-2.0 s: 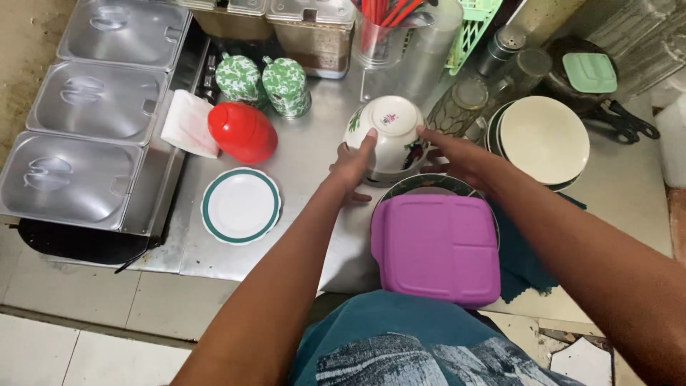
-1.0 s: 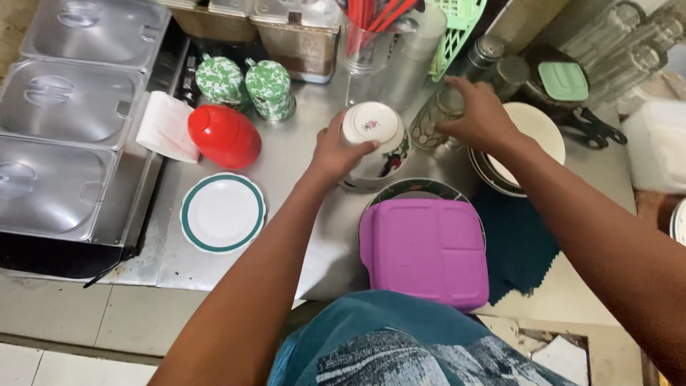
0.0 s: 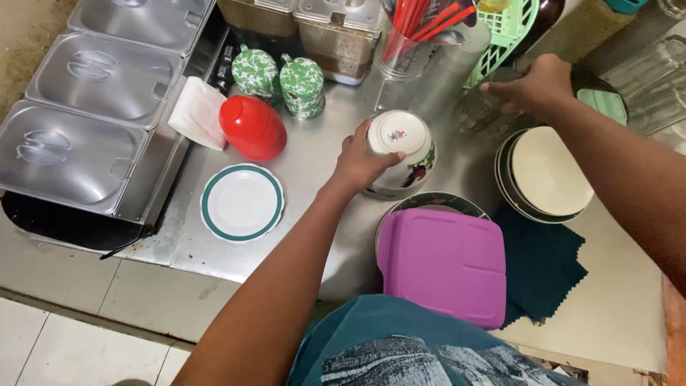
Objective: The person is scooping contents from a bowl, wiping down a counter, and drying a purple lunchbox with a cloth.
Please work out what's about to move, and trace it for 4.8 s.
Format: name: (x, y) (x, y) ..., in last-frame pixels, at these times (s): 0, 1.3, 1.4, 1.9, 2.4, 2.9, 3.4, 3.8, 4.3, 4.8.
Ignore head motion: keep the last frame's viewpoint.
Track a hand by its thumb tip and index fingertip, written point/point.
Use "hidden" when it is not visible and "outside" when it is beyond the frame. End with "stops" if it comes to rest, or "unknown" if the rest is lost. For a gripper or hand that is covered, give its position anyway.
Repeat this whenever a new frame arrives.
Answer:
stack of rooster-pattern bowls: (400, 152) (394, 143) (395, 144) (392, 148) (391, 150) (376, 158) (332, 154) (329, 152) (347, 140) (345, 136)
clear glass mug: (488, 102) (485, 86) stops
left hand: (401, 160)/(367, 119) (394, 154)/(350, 152) (395, 154)/(352, 151) (389, 160)/(362, 152) (388, 146)/(353, 141) (365, 159)/(330, 154) (329, 156)/(291, 170) (323, 151)/(295, 171) (345, 140)/(325, 149) (346, 133)/(330, 149)
right hand: (486, 92)/(517, 95) (424, 126)/(419, 133) (422, 127)/(420, 132) (421, 140)/(417, 144) (412, 135)/(413, 136) (391, 144)/(394, 154) (345, 141)/(351, 153) (342, 138)/(348, 152) (366, 120)/(367, 132) (519, 139)/(533, 129)

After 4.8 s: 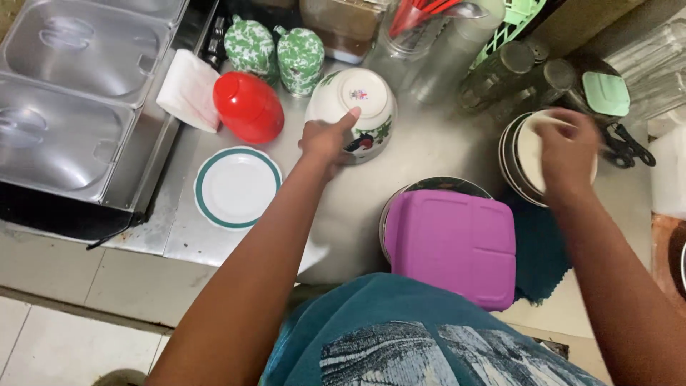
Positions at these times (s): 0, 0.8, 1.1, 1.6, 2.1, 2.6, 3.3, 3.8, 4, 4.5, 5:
stack of rooster-pattern bowls: (352, 114) (354, 109) (352, 109) (352, 110) (354, 109) (376, 98) stops
stack of bowls with plain white top bowl: (547, 155) (523, 159) (479, 144) (450, 130) (444, 125) (462, 120) stops
purple divided lunchbox: (451, 248) (451, 248) (451, 248) (451, 248) (451, 248) (451, 248) (451, 248) (450, 233) (464, 224) (615, 210) (604, 196)
dark teal cloth: (539, 253) (539, 253) (539, 253) (539, 253) (539, 253) (539, 253) (581, 261) (591, 269) (598, 279) (626, 293) outside
left hand: (359, 109)/(338, 126) (359, 107)/(337, 126) (359, 107)/(335, 124) (358, 107)/(334, 124) (361, 108)/(335, 126) (376, 152)/(351, 155) (492, 252)/(483, 155) (477, 303)/(512, 197) (504, 292)/(514, 183) (624, 222)/(679, 212) (614, 190)/(646, 188)
right hand: (534, 125)/(547, 115) (532, 182)/(539, 153) (492, 170)/(522, 144) (465, 159)/(500, 139) (460, 155)/(486, 127) (511, 182)/(499, 180) (505, 269)/(527, 233) (511, 272)/(522, 234) (521, 273)/(526, 236) (534, 282)/(542, 248) outside/(674, 228)

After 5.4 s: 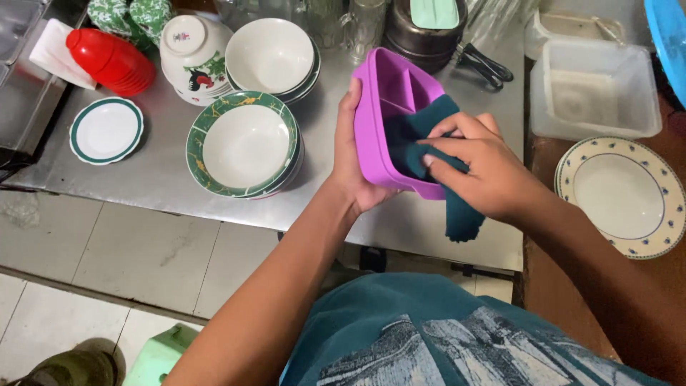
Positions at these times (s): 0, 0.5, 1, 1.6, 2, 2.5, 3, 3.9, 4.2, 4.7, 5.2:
purple divided lunchbox: (403, 123) (417, 102) (404, 119) (403, 155) (402, 149) (408, 142) (410, 126) (418, 149) (411, 146) (421, 66) (409, 67)
dark teal cloth: (437, 159) (456, 188) (443, 193) (458, 194) (452, 197) (462, 184) (463, 191) (525, 168) (512, 161) (471, 174) (448, 178)
left hand: (348, 76)/(424, 88) (372, 61)/(434, 77) (352, 79)/(421, 89) (346, 117)/(426, 123) (350, 112)/(426, 123) (361, 105)/(436, 111) (360, 92)/(435, 104) (355, 110)/(438, 120) (361, 97)/(434, 122) (351, 90)/(447, 115) (350, 89)/(413, 80)
right hand: (431, 164)/(423, 148) (421, 158)/(414, 144) (420, 167)/(403, 136) (436, 185)/(411, 158) (437, 189)/(409, 169) (444, 164)/(421, 136) (431, 152)/(428, 128) (479, 144)/(466, 133) (487, 115)/(501, 96) (466, 120)/(456, 131) (448, 127)/(456, 131)

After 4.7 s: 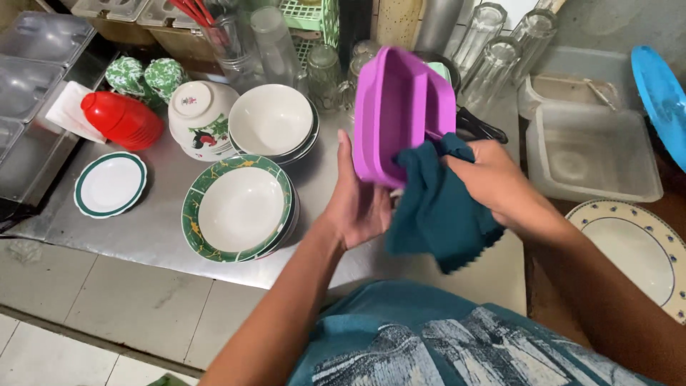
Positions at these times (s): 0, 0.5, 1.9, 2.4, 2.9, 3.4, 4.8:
purple divided lunchbox: (404, 116) (391, 116) (401, 131) (405, 133) (407, 159) (380, 138) (380, 148)
dark teal cloth: (439, 206) (420, 209) (423, 224) (429, 225) (442, 194) (433, 179) (449, 173)
left hand: (337, 131)/(421, 156) (334, 131)/(391, 126) (352, 131)/(403, 141) (352, 135)/(407, 148) (362, 152)/(416, 164) (334, 140)/(391, 143) (332, 148)/(403, 161)
right hand: (440, 162)/(433, 171) (424, 167)/(433, 171) (407, 202)/(401, 191) (421, 205)/(417, 189) (439, 178)/(439, 154) (447, 145)/(436, 135) (455, 160)/(450, 138)

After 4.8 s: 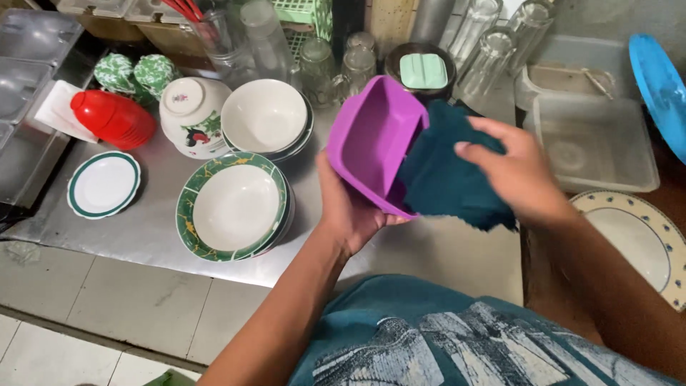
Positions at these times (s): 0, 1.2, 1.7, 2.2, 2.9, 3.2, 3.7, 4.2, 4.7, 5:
purple divided lunchbox: (379, 145) (390, 146) (402, 172) (414, 181) (410, 143) (417, 166) (407, 208) (391, 237) (406, 203) (397, 202)
dark teal cloth: (450, 169) (433, 199) (473, 167) (476, 178) (460, 165) (459, 159) (451, 182) (430, 190) (456, 182) (436, 192)
left hand: (331, 145)/(403, 157) (381, 167)/(382, 154) (374, 187)/(397, 196) (386, 175)/(364, 168) (428, 182)/(415, 160) (418, 209)/(411, 182) (421, 240)/(420, 193) (438, 216)/(428, 181) (440, 220)/(426, 185) (419, 221)/(412, 197)
right hand: (456, 156)/(450, 133) (422, 186)/(421, 173) (474, 138)/(458, 127) (479, 160)/(453, 146) (462, 148)/(455, 140) (458, 131)/(445, 145) (428, 171)/(426, 169) (427, 177)/(425, 176) (445, 152)/(436, 162) (431, 170)/(428, 176)

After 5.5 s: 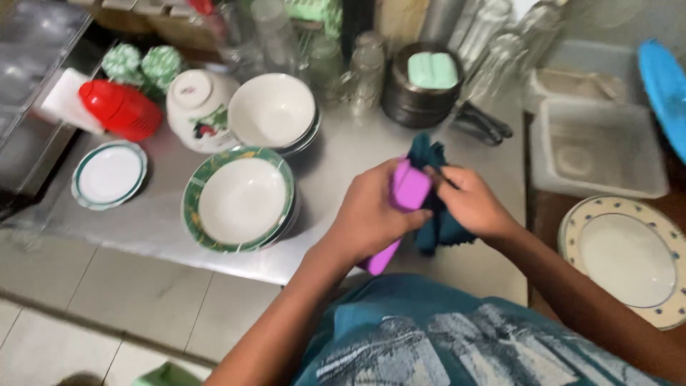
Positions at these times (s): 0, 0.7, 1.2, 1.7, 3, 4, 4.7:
purple divided lunchbox: (403, 204) (376, 195) (386, 213) (399, 216) (405, 187) (382, 186) (394, 165)
dark teal cloth: (437, 202) (424, 183) (438, 189) (459, 176) (455, 159) (423, 160) (473, 170)
left hand: (419, 219)/(408, 170) (398, 201)/(391, 183) (401, 221)/(403, 200) (404, 214)/(406, 192) (403, 214)/(399, 185) (396, 210)/(392, 188) (364, 150)/(353, 137)
right hand: (425, 174)/(428, 193) (422, 176)/(418, 169) (423, 186)/(421, 171) (439, 178)/(436, 164) (433, 145)/(437, 143) (420, 150)/(419, 149) (473, 137)/(454, 148)

